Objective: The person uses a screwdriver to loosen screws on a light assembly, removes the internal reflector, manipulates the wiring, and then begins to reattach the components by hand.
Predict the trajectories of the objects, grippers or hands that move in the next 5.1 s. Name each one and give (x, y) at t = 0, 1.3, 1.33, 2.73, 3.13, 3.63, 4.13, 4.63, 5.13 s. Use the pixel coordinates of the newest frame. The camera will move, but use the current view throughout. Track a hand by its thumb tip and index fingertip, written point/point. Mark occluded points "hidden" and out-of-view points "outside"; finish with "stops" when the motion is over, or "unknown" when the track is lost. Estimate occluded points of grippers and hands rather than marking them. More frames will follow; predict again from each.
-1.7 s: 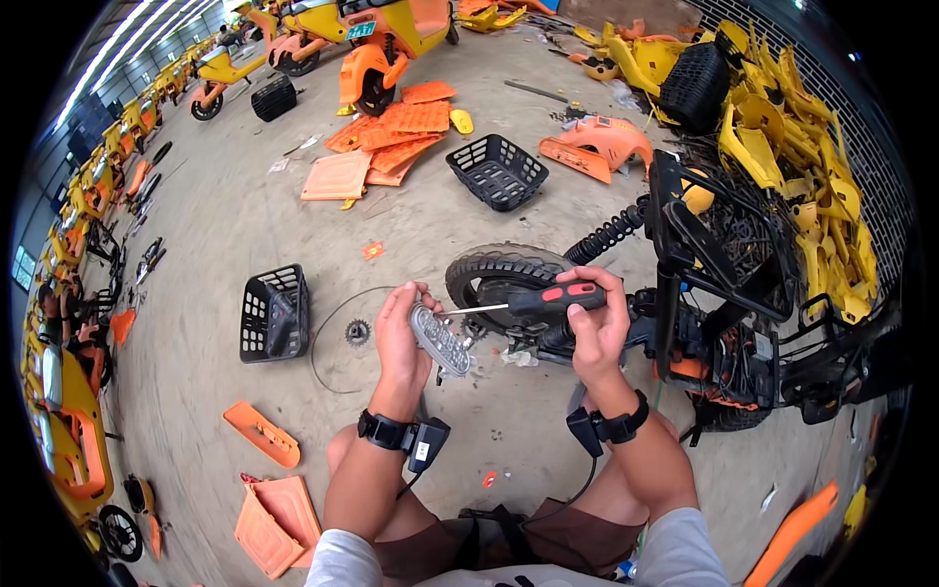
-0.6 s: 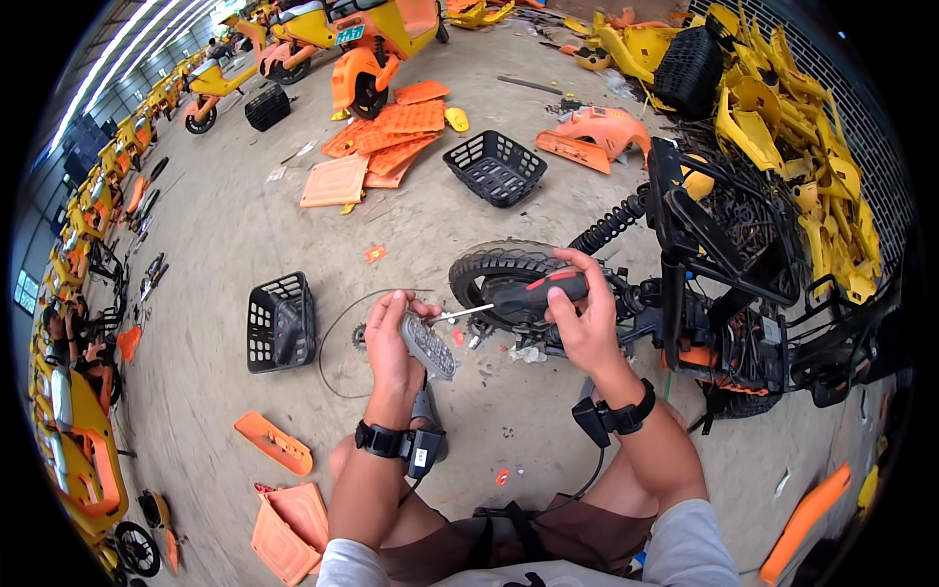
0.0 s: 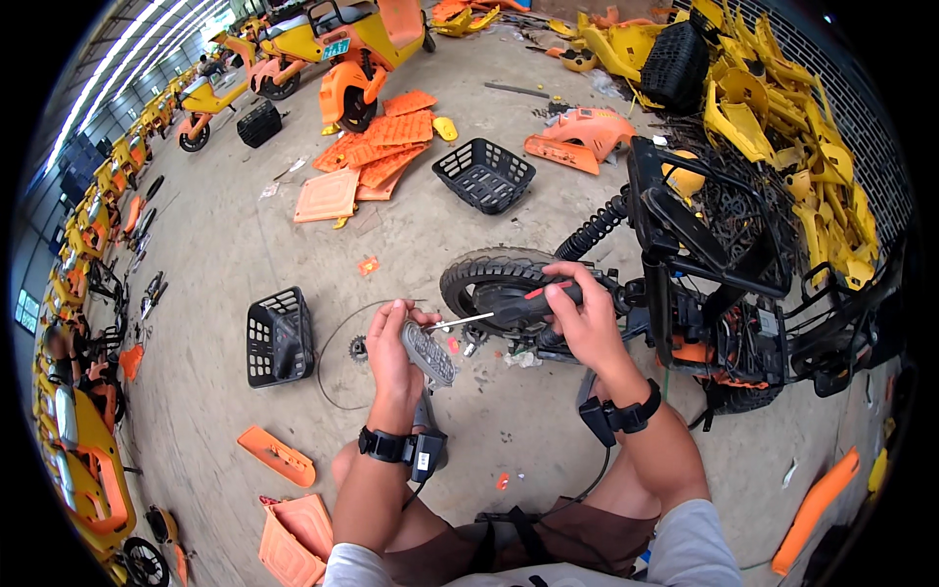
black and red screwdriver: (519, 310) (518, 306) (519, 305) (515, 307) (515, 307) (494, 314) (511, 318) (513, 320) (494, 324)
oval silver LED light assembly: (427, 352) (432, 356) (432, 356) (426, 355) (424, 355) (405, 359) (409, 358) (407, 357) (406, 365)
left hand: (396, 302)/(410, 304) (399, 304)/(413, 306) (399, 304)/(412, 306) (393, 304)/(407, 306) (390, 304)/(404, 306) (368, 309)/(382, 311) (379, 302)/(391, 308) (376, 302)/(387, 309) (374, 310)/(389, 314)
right hand: (546, 294)/(548, 273) (552, 298)/(555, 261) (552, 297)/(555, 262) (540, 298)/(553, 260) (544, 301)/(554, 254) (521, 304)/(533, 260) (524, 305)/(536, 284) (516, 322)/(529, 307) (502, 326)/(516, 309)

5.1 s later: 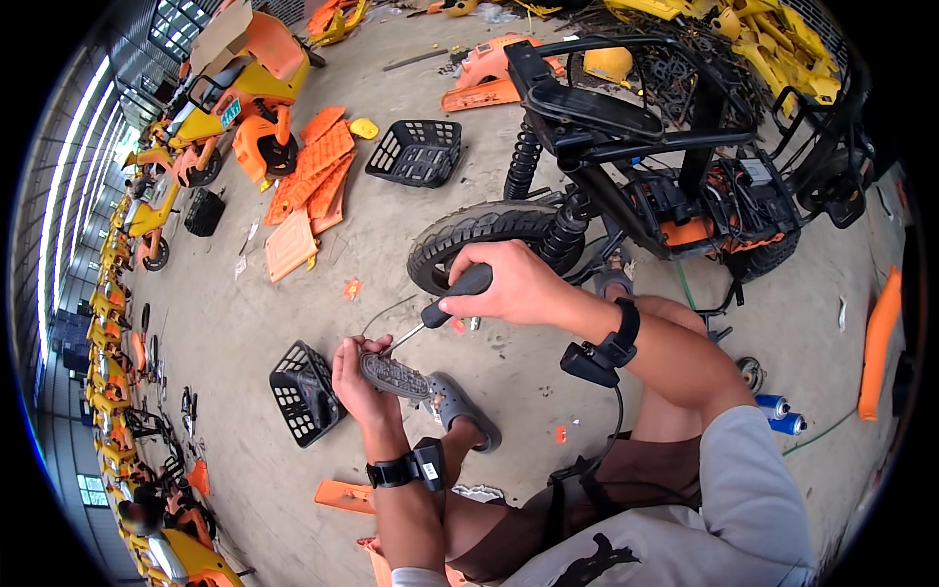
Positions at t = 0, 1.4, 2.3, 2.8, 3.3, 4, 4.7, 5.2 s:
black and red screwdriver: (445, 307) (435, 329) (466, 315) (455, 314) (447, 323) (478, 288) (451, 291) (465, 282)
oval silver LED light assembly: (396, 377) (377, 378) (383, 358) (376, 363) (379, 370) (410, 347) (390, 352) (386, 350)
left hand: (344, 342)/(359, 339) (323, 354)/(338, 349) (323, 334)/(339, 327) (329, 331)/(344, 326) (337, 335)/(351, 333) (369, 330)/(380, 293) (344, 337)/(340, 309) (328, 335)/(343, 299)
right hand: (451, 306)/(463, 281) (444, 337)/(456, 302) (481, 309)/(485, 282) (469, 299)/(476, 283) (458, 304)/(463, 290) (485, 250)/(497, 253) (464, 256)/(474, 259) (481, 246)/(492, 251)

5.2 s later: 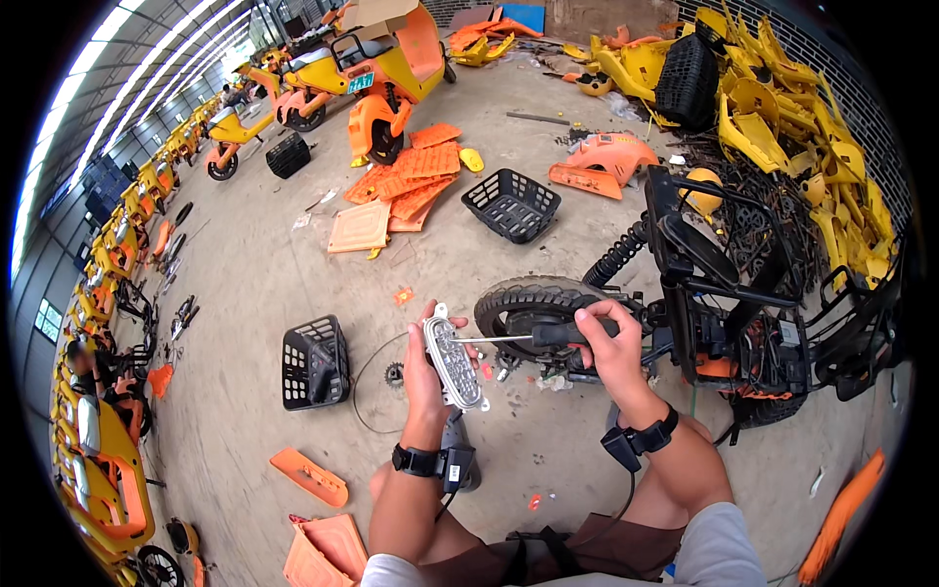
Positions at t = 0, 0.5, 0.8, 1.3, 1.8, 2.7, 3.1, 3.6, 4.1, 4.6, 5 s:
black and red screwdriver: (552, 335) (538, 339) (538, 340) (552, 338) (541, 335) (536, 332) (549, 330) (522, 340) (530, 343) (536, 343) (525, 344)
oval silver LED light assembly: (452, 361) (447, 364) (445, 365) (458, 360) (446, 360) (449, 358) (462, 357) (433, 363) (438, 367) (450, 368) (433, 345)
left hand: (410, 325)/(433, 302) (409, 326)/(430, 304) (412, 327)/(427, 304) (432, 327)/(438, 302) (420, 332)/(427, 306) (420, 332)/(420, 305) (429, 327)/(437, 305) (399, 331)/(407, 317) (409, 329)/(415, 317) (430, 327)/(435, 319) (431, 336)/(425, 326)
right hand: (579, 313)/(582, 320) (568, 317)/(570, 324) (565, 316)/(569, 324) (580, 309)/(581, 324) (568, 307)/(568, 325) (564, 301)/(563, 318) (578, 301)/(577, 316) (549, 315)/(551, 323) (550, 327)/(555, 331) (557, 324)/(559, 326) (540, 326)/(545, 332)

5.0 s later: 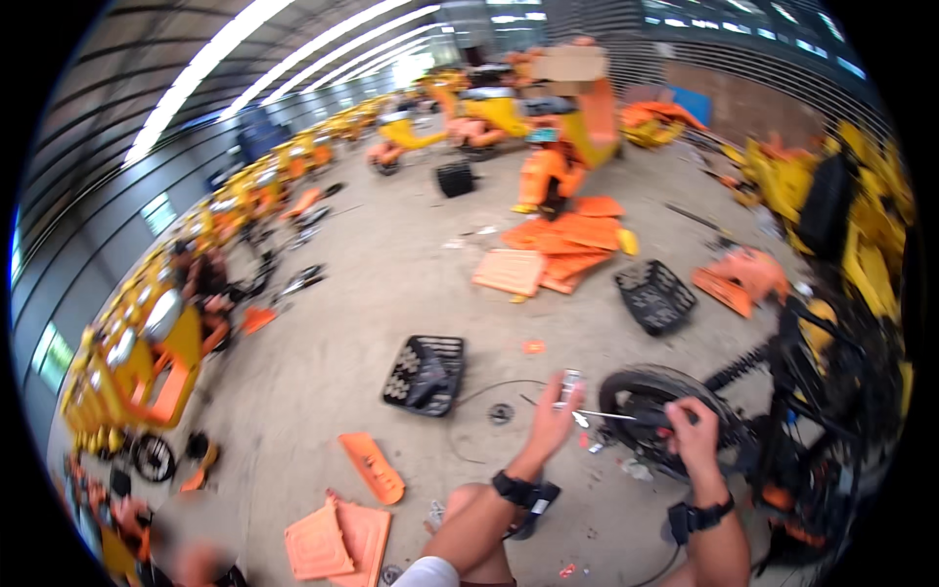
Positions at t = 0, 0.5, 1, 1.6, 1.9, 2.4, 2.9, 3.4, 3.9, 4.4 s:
black and red screwdriver: (647, 420) (642, 423) (691, 417) (678, 440) (657, 438) (645, 432) (652, 433) (631, 429) (627, 428) (677, 419)
oval silver LED light assembly: (571, 396) (566, 401) (597, 425) (590, 416) (574, 416) (549, 407) (563, 406) (540, 401) (533, 394) (573, 409)
left hand: (574, 388)/(569, 378) (572, 403)/(560, 387) (581, 375)/(606, 383) (568, 369)/(598, 380) (553, 370)/(581, 382) (532, 364)/(554, 375) (548, 364)/(565, 374) (525, 362)/(546, 371) (520, 360)/(541, 368) (546, 366)/(574, 375)
right hand: (665, 408)/(666, 415) (662, 403)/(664, 411) (719, 402)/(722, 404) (711, 416)/(713, 419) (690, 415)/(694, 419) (664, 417)/(668, 421) (663, 426)/(673, 422) (642, 423)/(651, 416) (639, 435)/(648, 417) (693, 416)/(705, 406)

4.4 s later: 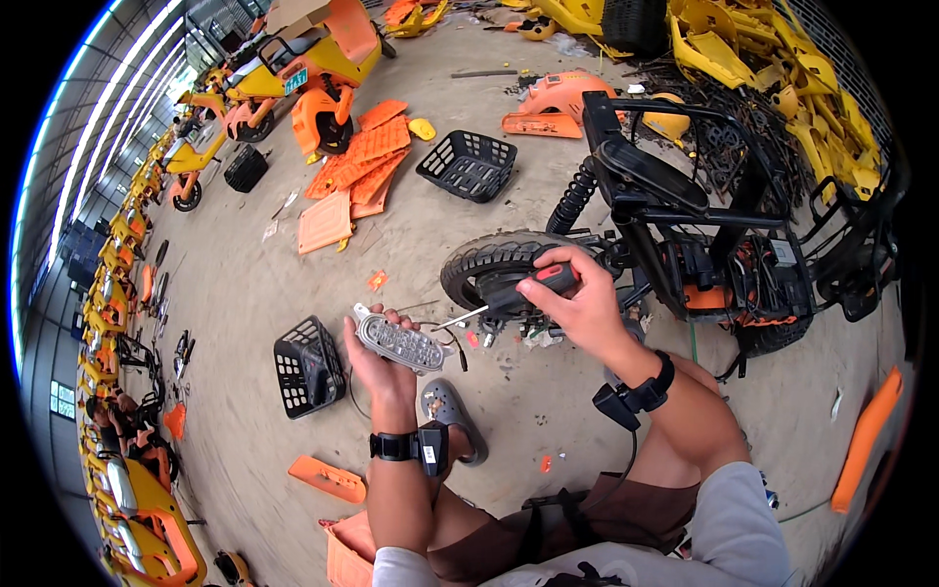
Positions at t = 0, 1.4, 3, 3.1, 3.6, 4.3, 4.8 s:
black and red screwdriver: (508, 299) (474, 330) (458, 333) (467, 332) (497, 318) (477, 331) (501, 292)
oval silver LED light assembly: (401, 342) (381, 352) (386, 358) (391, 355) (404, 348) (384, 358) (395, 353)
left hand: (346, 318)/(379, 309) (336, 327)/(363, 321) (340, 333)/(368, 329) (346, 329)/(375, 325) (359, 320)/(386, 317) (337, 332)/(366, 329) (346, 324)/(382, 317)
right hand: (524, 288)/(537, 267) (490, 331)/(500, 308) (477, 339)/(459, 305) (488, 341)/(469, 308) (506, 307)/(518, 283) (487, 329)/(503, 307) (529, 264)/(534, 273)

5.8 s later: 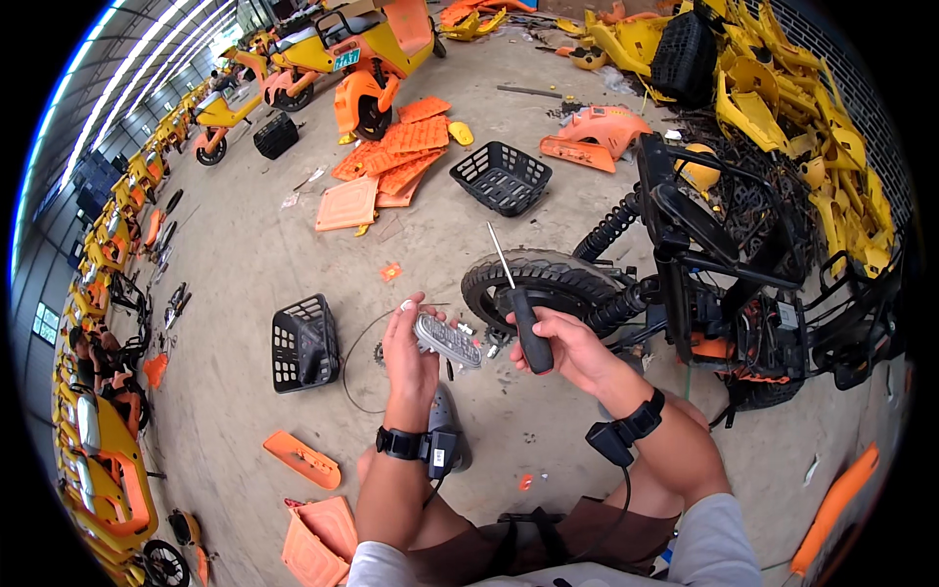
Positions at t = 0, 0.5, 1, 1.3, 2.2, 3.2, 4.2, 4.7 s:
black and red screwdriver: (521, 308) (495, 312) (518, 302) (543, 290) (552, 284) (587, 271) (539, 285) (541, 296)
oval silver LED light assembly: (446, 339) (443, 339) (464, 320) (485, 297) (490, 297) (520, 266) (475, 299) (480, 307)
left hand: (408, 303)/(423, 297) (402, 306)/(421, 302) (413, 302)/(463, 284) (476, 312)/(494, 311) (491, 329)/(492, 325) (504, 342)/(496, 322) (444, 322)/(447, 318) (445, 320)/(436, 307)
right hand: (538, 325)/(511, 320) (504, 333)/(505, 326) (505, 328)/(512, 318) (524, 308)/(531, 301) (530, 304)/(539, 295) (561, 281)/(569, 282) (518, 304)/(523, 300) (524, 312)/(526, 309)

